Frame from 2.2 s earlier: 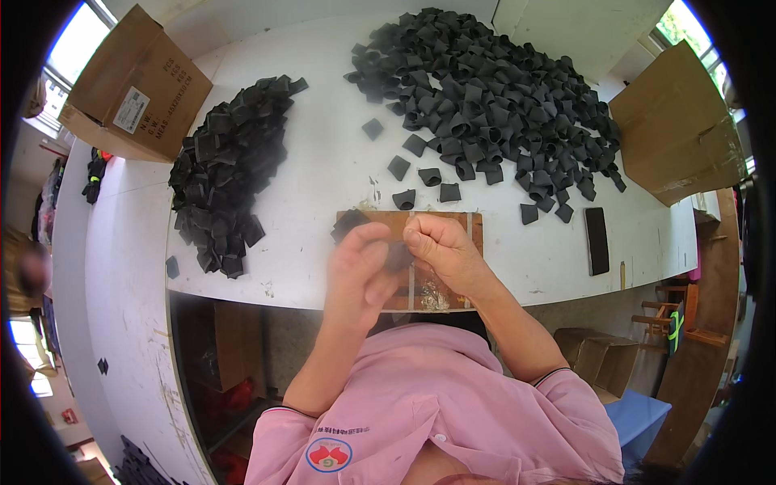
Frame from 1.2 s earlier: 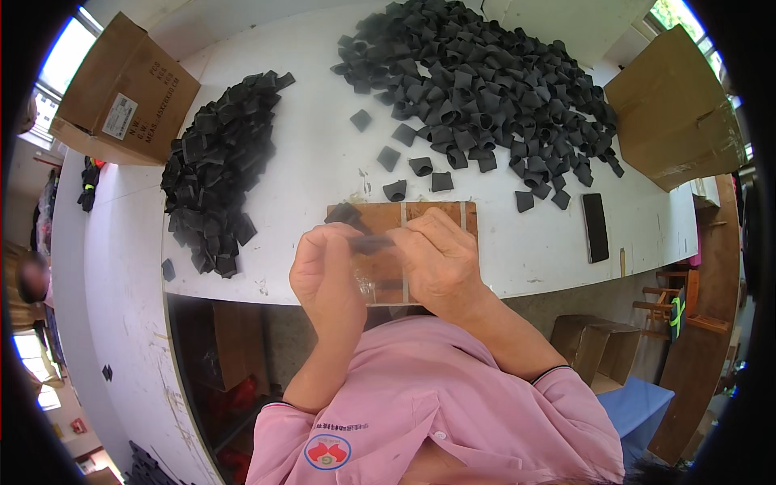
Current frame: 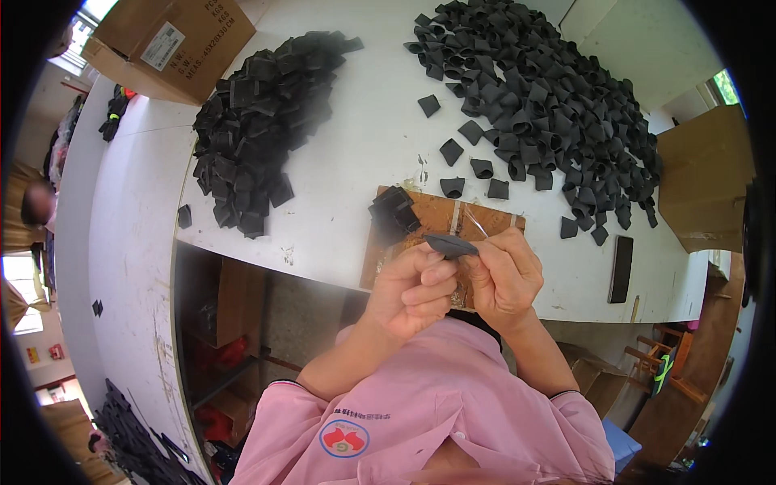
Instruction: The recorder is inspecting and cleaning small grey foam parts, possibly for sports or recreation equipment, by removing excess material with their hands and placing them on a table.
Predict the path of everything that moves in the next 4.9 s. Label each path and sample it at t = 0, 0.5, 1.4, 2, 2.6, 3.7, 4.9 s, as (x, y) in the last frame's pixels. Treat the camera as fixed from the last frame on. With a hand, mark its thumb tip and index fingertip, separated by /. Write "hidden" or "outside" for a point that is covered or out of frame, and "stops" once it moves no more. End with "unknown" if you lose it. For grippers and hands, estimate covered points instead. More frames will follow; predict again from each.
grey foam sleeve: (392, 204) (391, 197) (495, 252) (480, 265) (456, 280) (474, 255) (442, 242)
left hand: (431, 253)/(435, 249) (375, 196)/(371, 188) (454, 277)/(456, 262) (454, 278)/(455, 272) (446, 282)/(446, 261) (457, 249)/(460, 232) (419, 232)/(425, 233)
right hand: (465, 251)/(476, 245) (500, 241)/(486, 242) (493, 270)/(486, 272) (472, 285)/(482, 270) (467, 277)/(465, 278) (451, 283)/(480, 241) (459, 253)/(469, 249)

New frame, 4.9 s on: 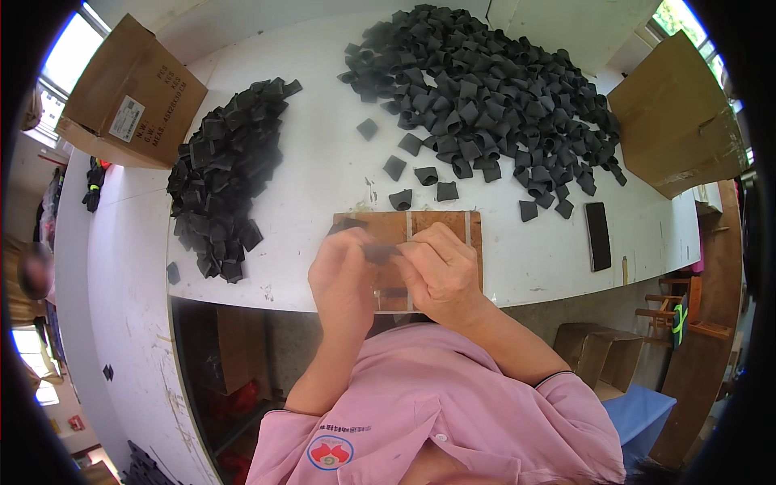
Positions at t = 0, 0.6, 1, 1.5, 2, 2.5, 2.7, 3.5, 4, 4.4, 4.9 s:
grey foam sleeve: (381, 252) (388, 254) (364, 252) hidden hidden hidden hidden hidden hidden hidden hidden
grey foam sleeve: (529, 211) (529, 211) (531, 209) (507, 224) (432, 262) (399, 246) (401, 252) (463, 108) hidden hidden hidden
grey foam sleeve: (347, 226) (347, 226) (347, 226) hidden hidden hidden hidden (350, 234) (351, 235) (413, 290) (429, 284)
left hand: (357, 247)/(364, 248) (387, 260)/(386, 249) (367, 250)/(364, 252) (377, 175)/(361, 140) (416, 266)/(410, 251) (375, 244)/(374, 236) (382, 251)/(381, 245) (339, 235)/(332, 223) (334, 248)/(331, 241) (396, 289)/(400, 279) (409, 288)/(410, 284)
right hand: (403, 259)/(408, 253) (513, 214)/(513, 214) (534, 205)/(535, 209) (518, 212)/(510, 220) (452, 234)/(438, 247) (428, 244)/(425, 238) (404, 260)/(410, 241) (467, 164)/(456, 172) (398, 295)/(399, 287) (404, 291)/(406, 283) (427, 273)/(417, 277)

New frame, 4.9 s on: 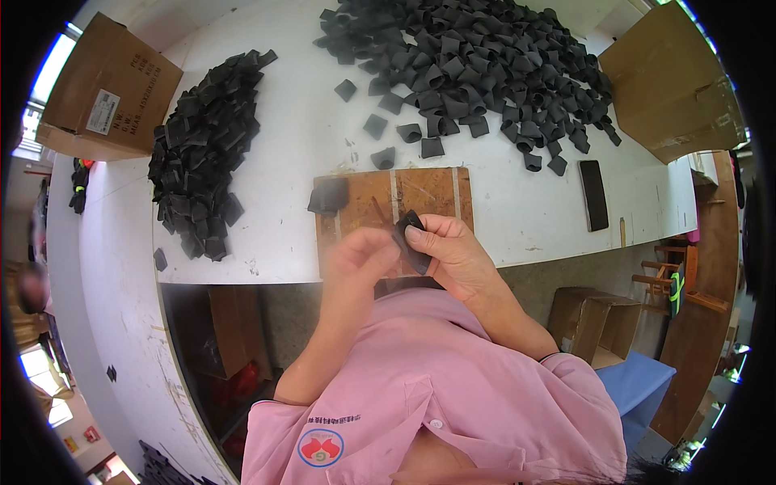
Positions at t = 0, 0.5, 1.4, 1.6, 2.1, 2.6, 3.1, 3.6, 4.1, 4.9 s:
grey foam sleeve: (413, 241) (400, 218) (378, 239) (366, 206) (373, 218) (360, 210) (358, 208) (434, 73) hidden hidden
grey foam sleeve: (329, 195) (329, 195) (329, 195) (329, 195) (329, 195) (329, 195) (329, 195) (337, 183) (358, 201) (396, 224)
grey foam sleeve: hidden hidden hidden hidden hidden hidden hidden hidden (345, 197) (332, 215)
left hand: (391, 246)/(392, 241) (385, 240)/(382, 238) (354, 236)/(352, 216) (342, 215)/(349, 182) (353, 213)/(352, 190) (332, 200)/(340, 199) (338, 204)/(342, 200) (344, 194)/(332, 178) (335, 205)/(339, 197) (315, 210)/(325, 207)
right hand: (410, 229)/(400, 234) (400, 240)/(414, 219) (389, 217)/(385, 238) (374, 182)/(381, 209) (376, 199)/(386, 221) (367, 234)/(384, 195) (378, 218)/(390, 208) (420, 136)/(410, 152) (386, 245)/(390, 251) (395, 237)/(408, 234)

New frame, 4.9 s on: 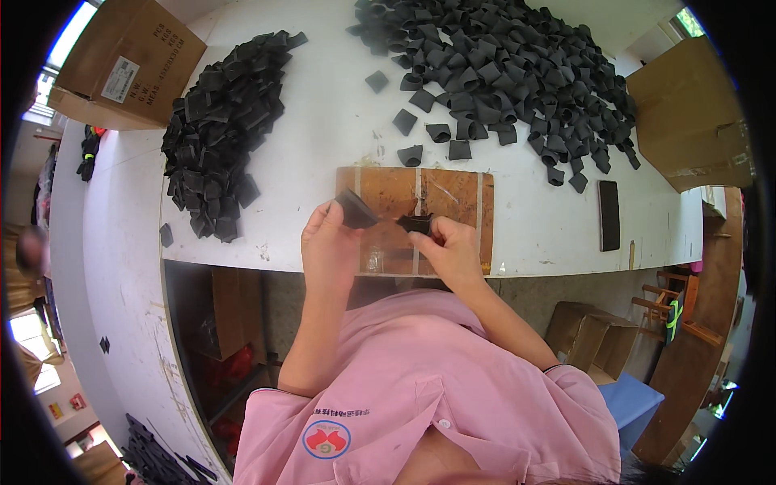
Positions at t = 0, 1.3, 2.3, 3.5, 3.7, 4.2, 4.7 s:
grey foam sleeve: (416, 224) (413, 233) (415, 227) (392, 213) (389, 202) hidden hidden
grey foam sleeve: (355, 210) hidden hidden hidden hidden (433, 233) (430, 237)
left hand: (338, 203)/(348, 201) (401, 241)/(400, 242) (384, 221)/(385, 195) (360, 209)/(370, 210) (379, 198)/(382, 199) (389, 231)/(389, 236) (415, 241)/(416, 233)
right hand: (414, 237)/(427, 236) (413, 243)/(418, 229) (425, 199)/(429, 224) (409, 220)/(423, 216) (416, 215)/(426, 214) (439, 208)/(451, 195) (423, 245)/(433, 237)

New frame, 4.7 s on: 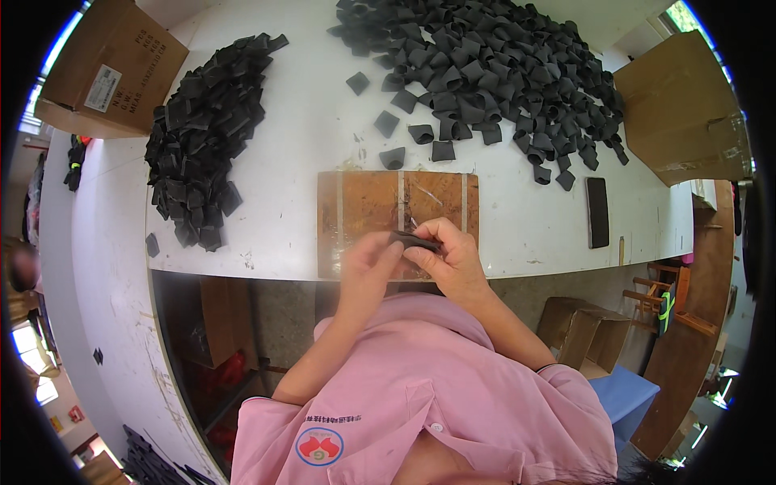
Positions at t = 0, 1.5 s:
grey foam sleeve: (416, 241) (394, 246)
left hand: (401, 246)/(402, 237) (385, 245)/(382, 230)

